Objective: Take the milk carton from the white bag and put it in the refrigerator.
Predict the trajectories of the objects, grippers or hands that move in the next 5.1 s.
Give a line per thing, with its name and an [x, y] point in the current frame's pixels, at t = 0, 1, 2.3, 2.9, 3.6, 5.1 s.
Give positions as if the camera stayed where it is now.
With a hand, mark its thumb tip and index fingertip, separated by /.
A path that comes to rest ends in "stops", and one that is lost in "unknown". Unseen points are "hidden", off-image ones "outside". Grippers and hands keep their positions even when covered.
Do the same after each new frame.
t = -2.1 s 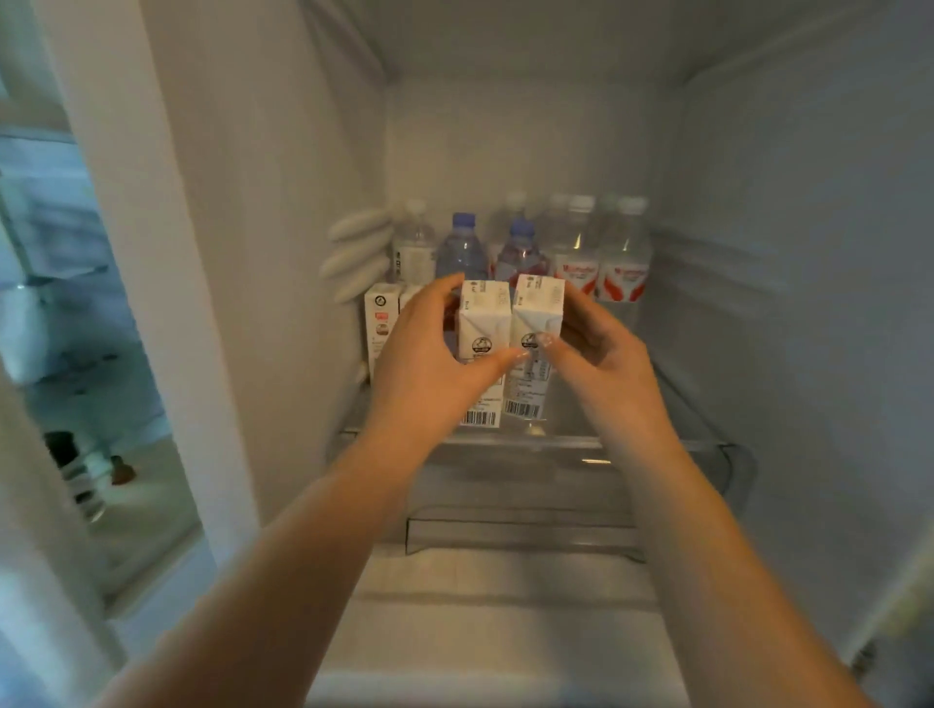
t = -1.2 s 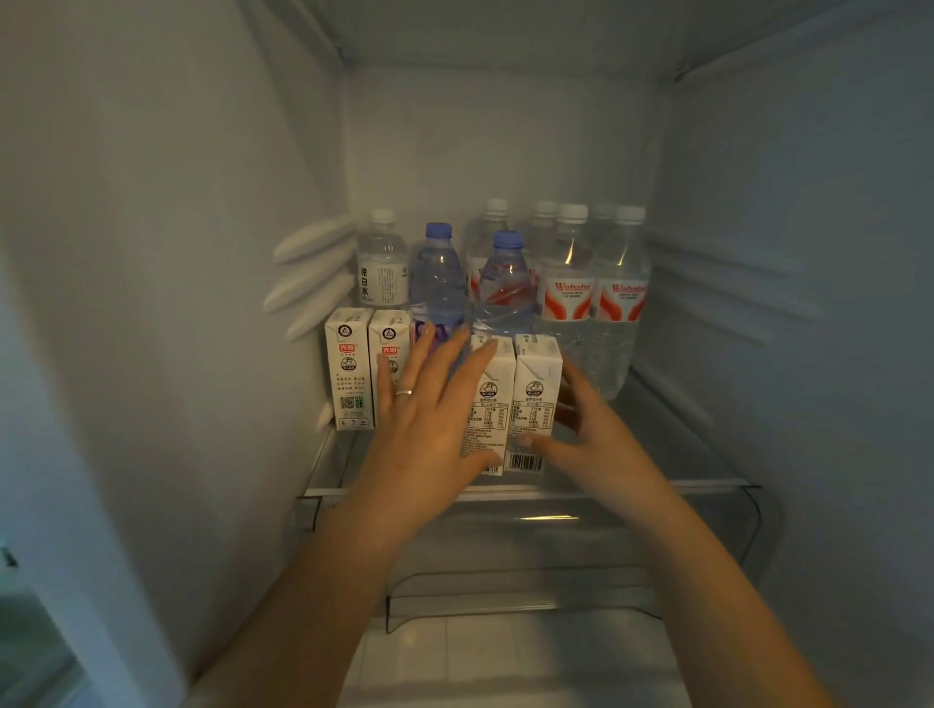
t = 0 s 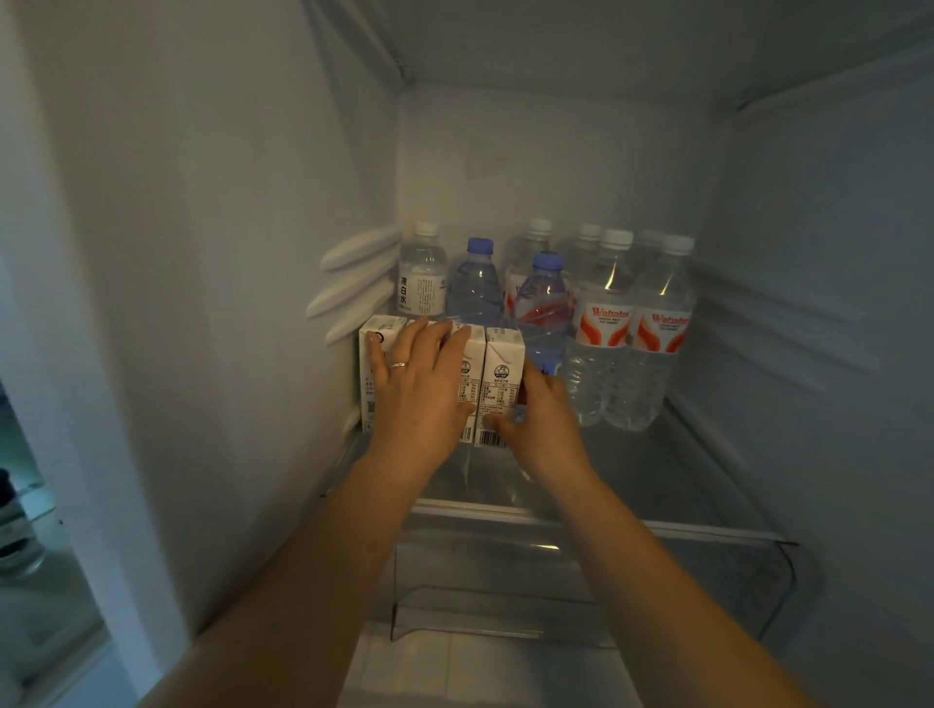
white milk carton: [467, 382] [428, 469] hidden hidden hidden hidden
white milk carton: [499, 385] [476, 477] hidden hidden hidden hidden
left hand: [463, 415]/[461, 334] outside unknown
right hand: [487, 421]/[504, 354] outside unknown

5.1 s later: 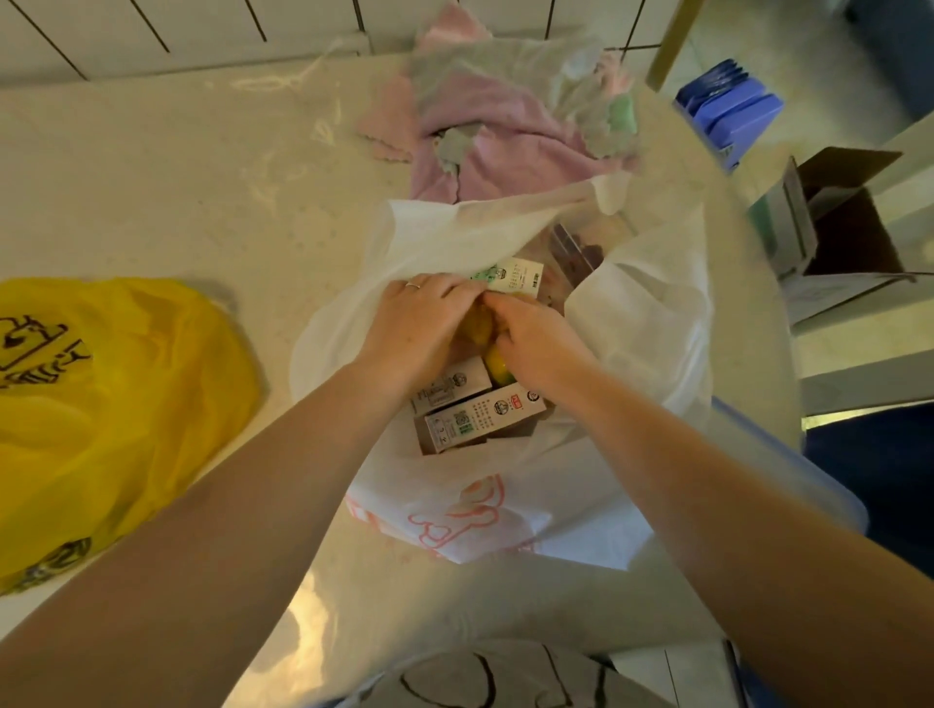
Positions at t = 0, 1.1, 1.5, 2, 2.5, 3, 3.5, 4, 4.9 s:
white and green milk carton: hidden [417, 330] [409, 332] [397, 379] [307, 394] outside hidden hidden hidden
white and green milk carton: [485, 415] [481, 414] [487, 406] [488, 417] [457, 370] outside hidden hidden hidden
left hand: [470, 327]/[482, 278] [431, 340]/[407, 288] [427, 343]/[391, 274] [412, 391]/[376, 317] [326, 376]/[259, 302] outside unknown
right hand: [500, 320]/[477, 288] [525, 406]/[507, 370] [520, 408]/[509, 366] [517, 427]/[454, 372] [454, 393]/[446, 312] outside unknown

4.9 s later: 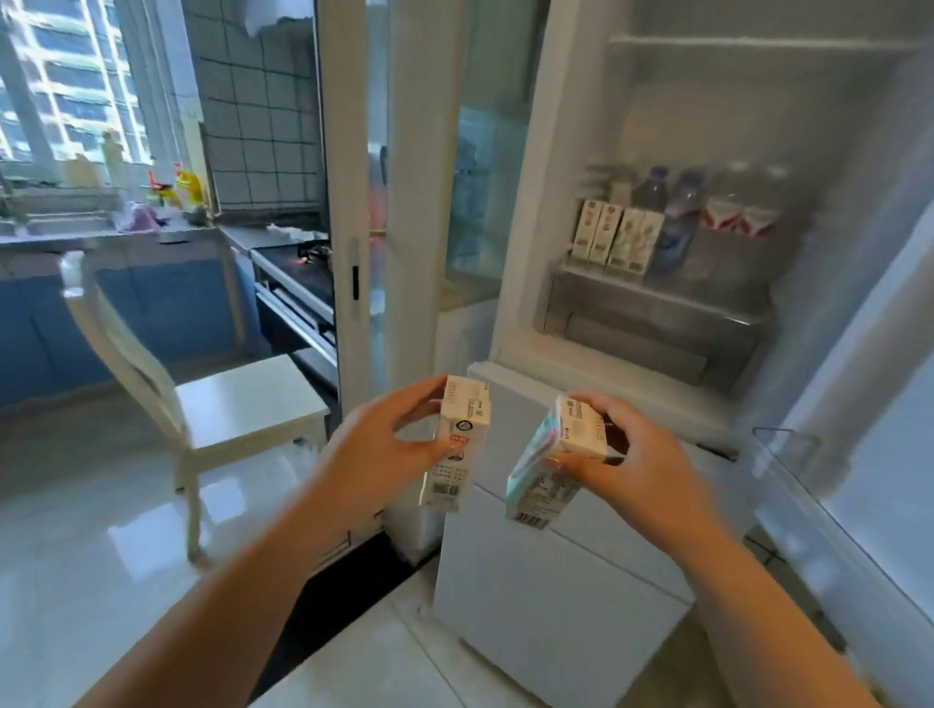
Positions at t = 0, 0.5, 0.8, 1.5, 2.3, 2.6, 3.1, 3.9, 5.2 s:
white and green milk carton: [457, 442] [579, 260] [642, 215] [672, 234] [674, 247] [672, 245] [667, 243] [666, 228] hidden
white and green milk carton: [556, 461] [629, 266] [675, 221] [693, 236] [696, 246] [694, 245] [690, 244] [685, 236] hidden
left hand: [455, 440]/[455, 371] [580, 260]/[586, 216] [643, 214]/[652, 174] [676, 239]/[685, 205] [658, 285]/[681, 223] [651, 284]/[675, 222] [644, 281]/[667, 222] [642, 290]/[670, 241] outside
right hand: [545, 457]/[559, 397] [627, 261]/[655, 218] [672, 218]/[703, 177] [692, 235]/[717, 205] [683, 278]/[708, 238] [682, 273]/[704, 235] [677, 265]/[695, 232] [696, 297]/[725, 247] outside

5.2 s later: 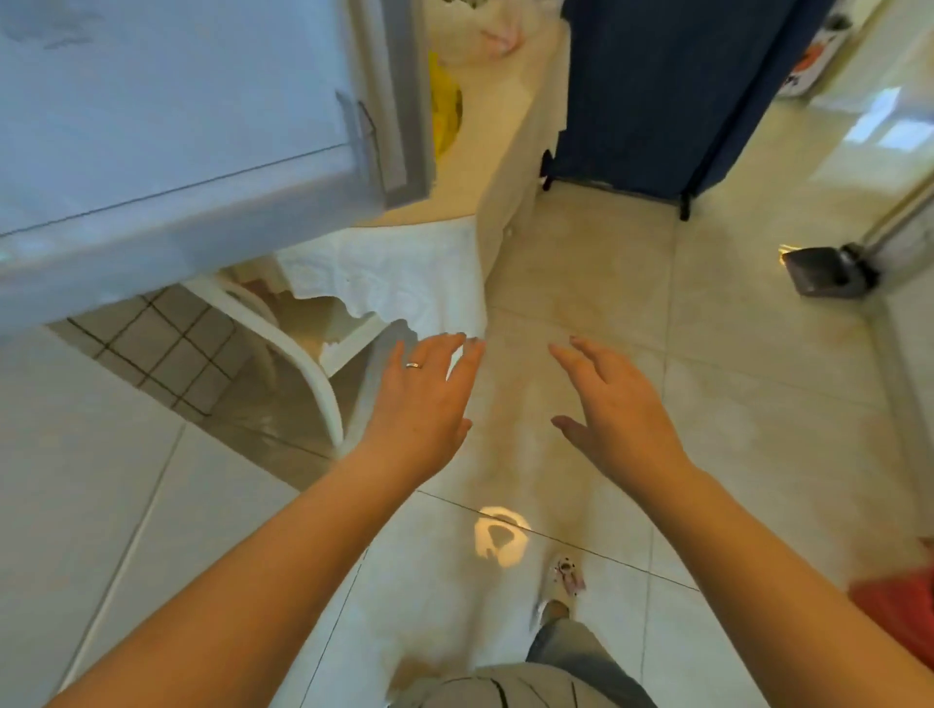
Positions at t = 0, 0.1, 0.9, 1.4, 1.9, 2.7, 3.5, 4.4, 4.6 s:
white and green milk carton: hidden hidden hidden hidden [441, 12] [441, 12] [427, 25] stops
white plastic bag with orange print: [489, 26] [489, 26] [489, 26] [489, 26] [489, 26] [489, 26] [475, 38] [471, 53] [472, 49]
left hand: [467, 427]/[471, 343] [534, 376]/[538, 300] [567, 159]/[567, 112] [539, 82]/[532, 43] [530, 11]/outside outside [429, 22]/[402, 25] [404, 41]/[403, 38] [408, 27]/[406, 30]
right hand: [558, 428]/[557, 349] [607, 386]/[609, 313] [611, 150]/[608, 107] [576, 68]/[571, 34] [558, 6]/outside outside [434, 19]/[413, 17] stops

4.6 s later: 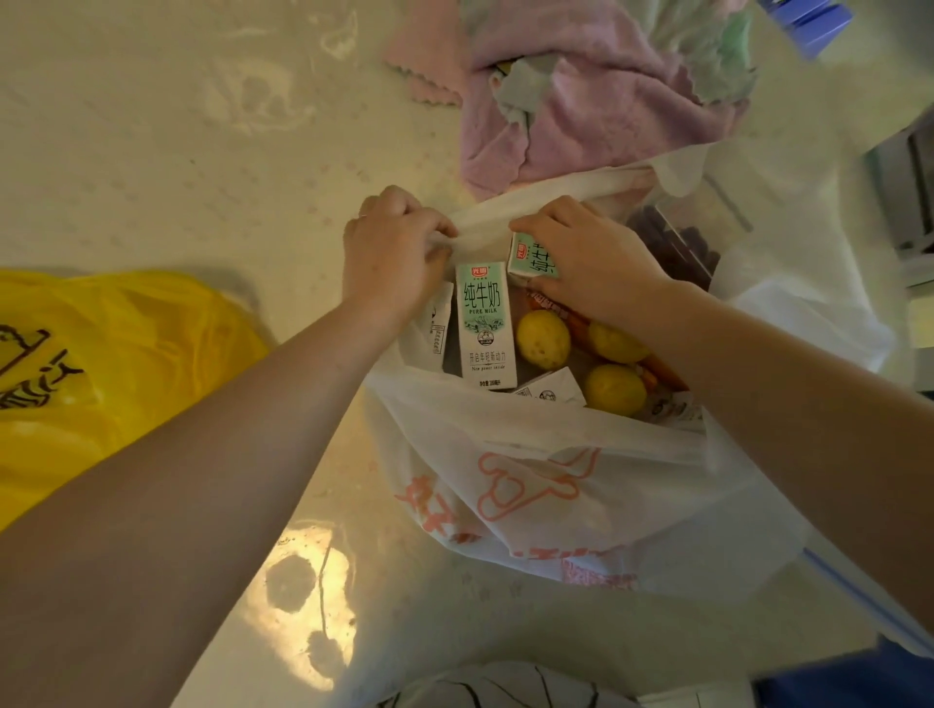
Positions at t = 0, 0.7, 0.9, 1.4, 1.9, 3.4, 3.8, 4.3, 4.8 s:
white and green milk carton: [486, 324] [485, 323] [487, 319] [477, 293] outside hidden hidden hidden hidden
white and green milk carton: [533, 255] [558, 251] [570, 251] [585, 240] outside hidden hidden hidden hidden
left hand: [444, 243]/[447, 235] [524, 295]/[463, 250] [529, 290]/[463, 259] [494, 306]/[439, 217] outside unknown
right hand: [523, 272]/[516, 216] [560, 278]/[555, 206] [570, 277]/[570, 200] [588, 285]/[596, 175] outside unknown

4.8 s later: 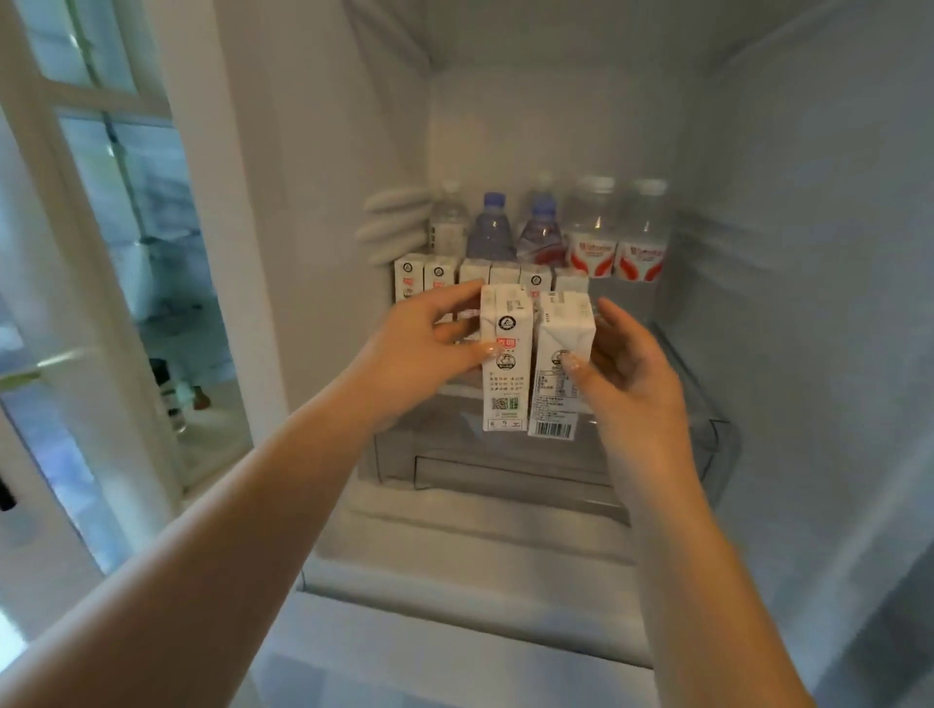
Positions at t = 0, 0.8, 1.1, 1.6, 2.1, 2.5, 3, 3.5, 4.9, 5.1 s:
white and green milk carton: [506, 358] [617, 343] [614, 346] [616, 337] [602, 324] [599, 319] [598, 324] [598, 324] hidden hidden
white and green milk carton: [560, 365] [659, 350] [656, 352] [653, 341] [636, 327] [633, 322] [634, 327] [634, 327] hidden hidden
left hand: [495, 353]/[504, 283] [612, 329]/[618, 274] [613, 338]/[621, 280] [599, 361]/[611, 283] [590, 344]/[600, 273] [581, 347]/[593, 273] [500, 436]/[510, 373] outside unknown
right hand: [563, 358]/[594, 296] [665, 330]/[670, 294] [652, 348]/[664, 307] [640, 359]/[658, 305] [624, 347]/[637, 295] [617, 343]/[630, 294] [592, 416]/[626, 359] outside unknown

